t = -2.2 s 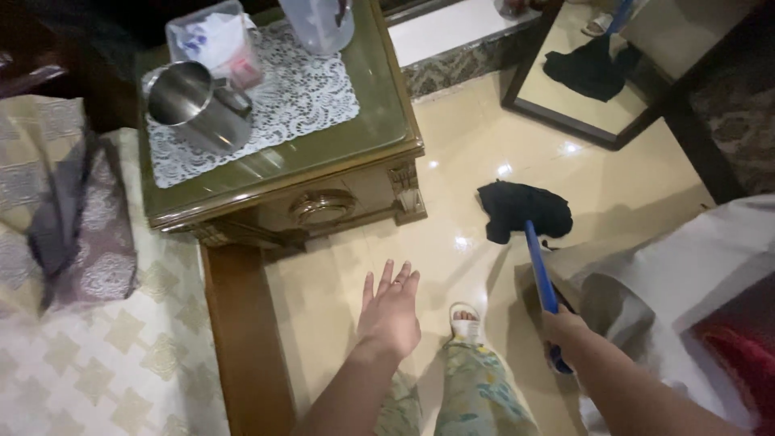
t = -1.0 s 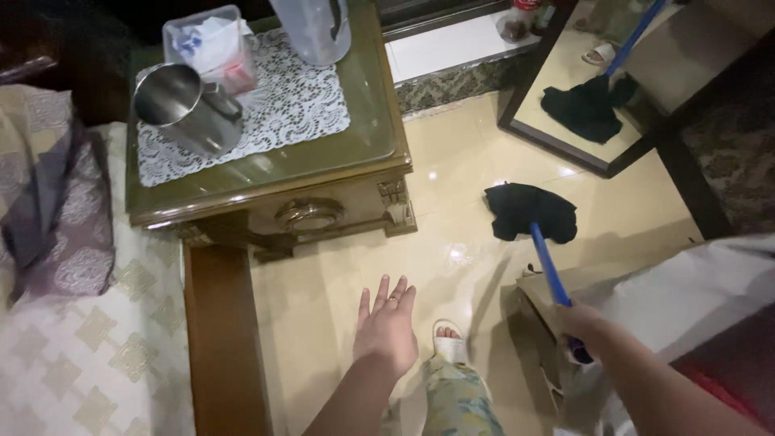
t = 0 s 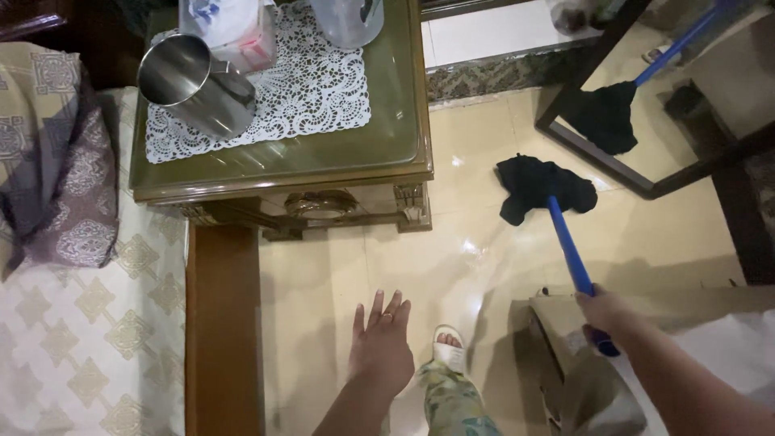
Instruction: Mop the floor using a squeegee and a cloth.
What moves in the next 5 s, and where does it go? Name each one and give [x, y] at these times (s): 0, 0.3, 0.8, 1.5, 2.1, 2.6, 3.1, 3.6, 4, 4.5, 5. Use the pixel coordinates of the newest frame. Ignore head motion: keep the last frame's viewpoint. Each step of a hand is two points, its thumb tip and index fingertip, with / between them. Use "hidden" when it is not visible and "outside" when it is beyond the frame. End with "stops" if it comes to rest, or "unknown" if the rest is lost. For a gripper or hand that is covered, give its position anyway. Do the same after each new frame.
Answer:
blue-handled squeegee with black cloth: [553, 206] [562, 194] [526, 246] [476, 308] [493, 264] [496, 277] [498, 247] [498, 213] [491, 281] [466, 378] [454, 367]
left hand: [397, 347]/[403, 304] [410, 340]/[414, 296] [391, 384]/[395, 335] outside/[347, 411] [418, 382]/[413, 333] [421, 381]/[419, 333] [394, 397]/[389, 349] [391, 403]/[379, 355] outside/[365, 412] outside outside
right hand: [578, 294]/[580, 292] [591, 272]/[593, 275] [550, 326]/[553, 318] [508, 417]/[521, 396] [571, 353]/[564, 334] [546, 402]/[562, 379] [534, 340]/[537, 332] [540, 284]/[545, 282] [537, 364]/[540, 357] outside outside

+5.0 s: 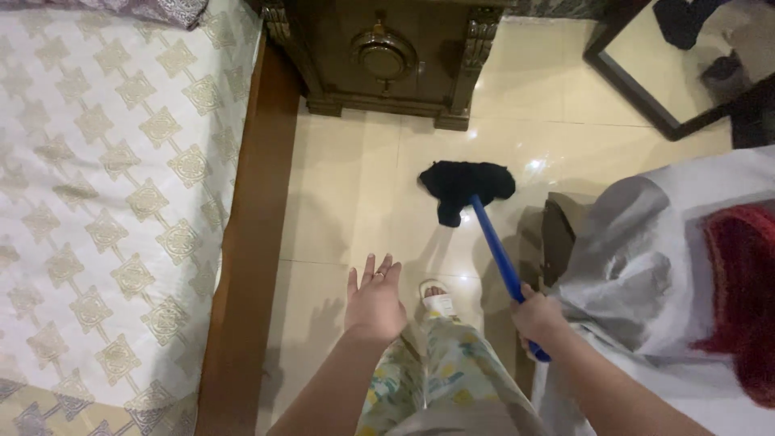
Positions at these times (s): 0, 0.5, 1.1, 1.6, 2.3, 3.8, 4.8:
blue-handled squeegee with black cloth: [477, 205] [479, 146] [457, 191] [409, 243] [392, 160] [329, 256] [305, 126]
left hand: [392, 305]/[392, 264] [396, 269]/[393, 231] [360, 306]/[357, 264] [301, 357]/[306, 313] [301, 291]/[296, 253] [200, 361]/[205, 315] [200, 261]/[195, 224]
right hand: [511, 302]/[519, 287] [516, 215]/[526, 232] [489, 264]/[500, 252] [443, 336]/[456, 311] [430, 227]/[441, 221] [356, 338]/[368, 325] [340, 172]/[349, 177]

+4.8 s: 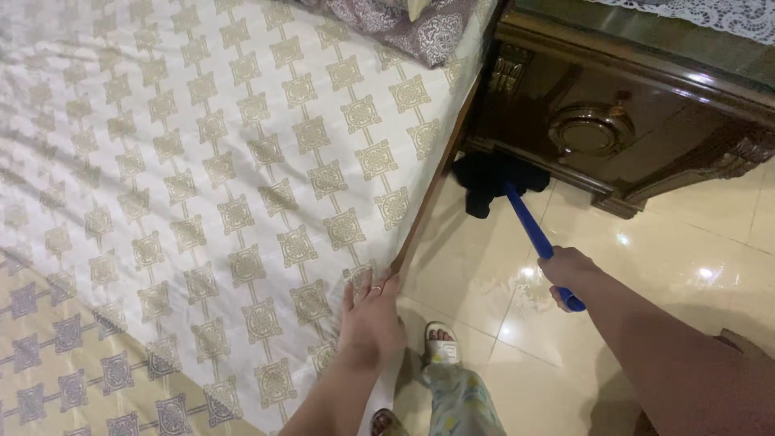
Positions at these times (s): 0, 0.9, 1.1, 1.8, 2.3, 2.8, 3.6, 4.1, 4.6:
blue-handled squeegee with black cloth: [512, 194] [438, 308] [422, 334] [430, 271] [449, 215] [439, 272] [429, 431] [449, 379] [474, 293]
left hand: [392, 319]/[392, 274] [327, 411]/[337, 360] outside/[321, 382] [330, 403]/[335, 353] [346, 377]/[342, 327] [335, 419]/[336, 368] outside outside outside/[369, 432]
right hand: [542, 258]/[544, 263] [455, 403]/[464, 394] outside/[450, 422] [449, 352]/[456, 349] [477, 272]/[484, 275] [471, 350]/[476, 342] outside outside [517, 362]/[524, 338]

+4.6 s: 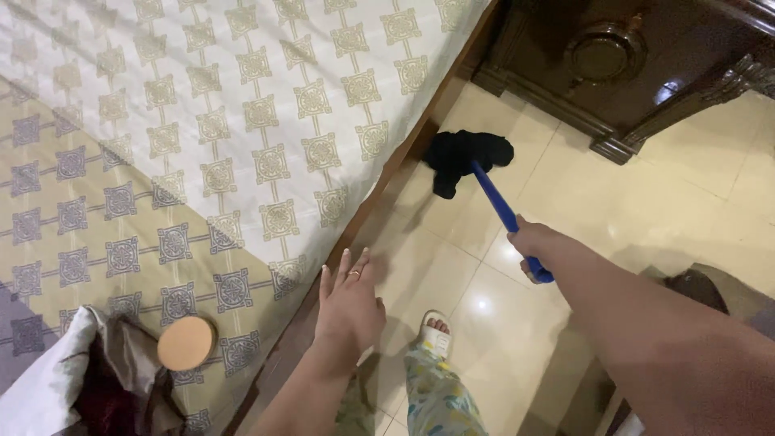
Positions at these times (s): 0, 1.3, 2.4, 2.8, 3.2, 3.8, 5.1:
blue-handled squeegee with black cloth: [478, 171] [472, 354] [544, 278] [561, 225] [551, 253] [528, 365] [638, 281]
left hand: [374, 302]/[369, 258] outside/[359, 393] [458, 378]/[472, 333] [452, 353]/[459, 306] [439, 358]/[451, 315] [387, 435]/[415, 389] [477, 371]/[488, 325]
right hand: [510, 232]/[519, 218] outside [564, 382]/[571, 357] [583, 304]/[583, 291] [578, 350]/[585, 328] outside [646, 363]/[653, 353]

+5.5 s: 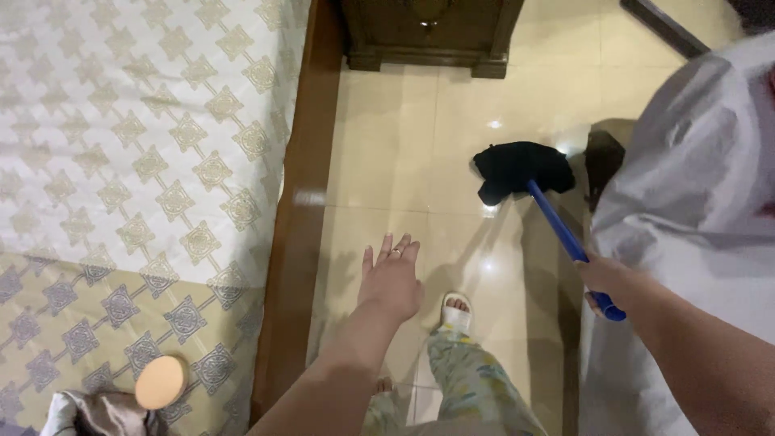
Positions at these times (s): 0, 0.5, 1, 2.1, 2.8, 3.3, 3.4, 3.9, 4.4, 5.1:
blue-handled squeegee with black cloth: [534, 188] [521, 279] [516, 308] [569, 252] [511, 340] [503, 382] [509, 366] [542, 279] [538, 295] [463, 431]
left hand: [410, 286]/[411, 245] [373, 354]/[390, 310] [383, 386]/[401, 341] [437, 376]/[440, 332] outside/[378, 435] outside outside outside/[419, 389] outside/[408, 414] outside
right hand: [577, 264]/[580, 256] [553, 382]/[568, 368] [527, 422]/[549, 403] [598, 333]/[602, 328] outside outside outside [588, 359]/[588, 346] [586, 386]/[583, 355] outside

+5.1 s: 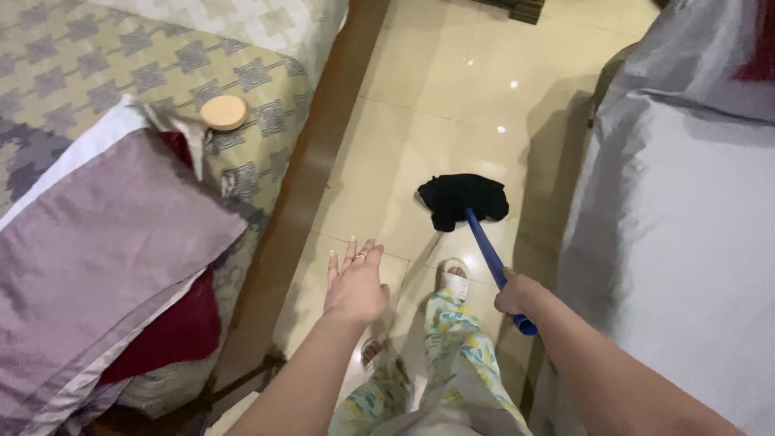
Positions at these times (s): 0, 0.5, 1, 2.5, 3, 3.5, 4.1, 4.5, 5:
blue-handled squeegee with black cloth: [471, 217] [458, 214] [459, 134] [406, 217] [397, 178] [380, 101] [377, 83] [404, 121] [421, 142]
left hand: [381, 288]/[377, 246] [368, 285]/[367, 245] [374, 216]/[367, 187] [336, 320]/[319, 278] [331, 291]/[315, 251] [329, 214]/[309, 189] [331, 206]/[309, 180] [327, 219]/[311, 189] [324, 245]/[311, 210]
right hand: [507, 307]/[509, 270] [481, 273]/[498, 264] [494, 188]/[501, 182] [446, 281]/[453, 255] [442, 235]/[447, 216] [424, 138]/[428, 131] [427, 114]/[427, 109] [458, 166]/[458, 158] [461, 192]/[466, 190]

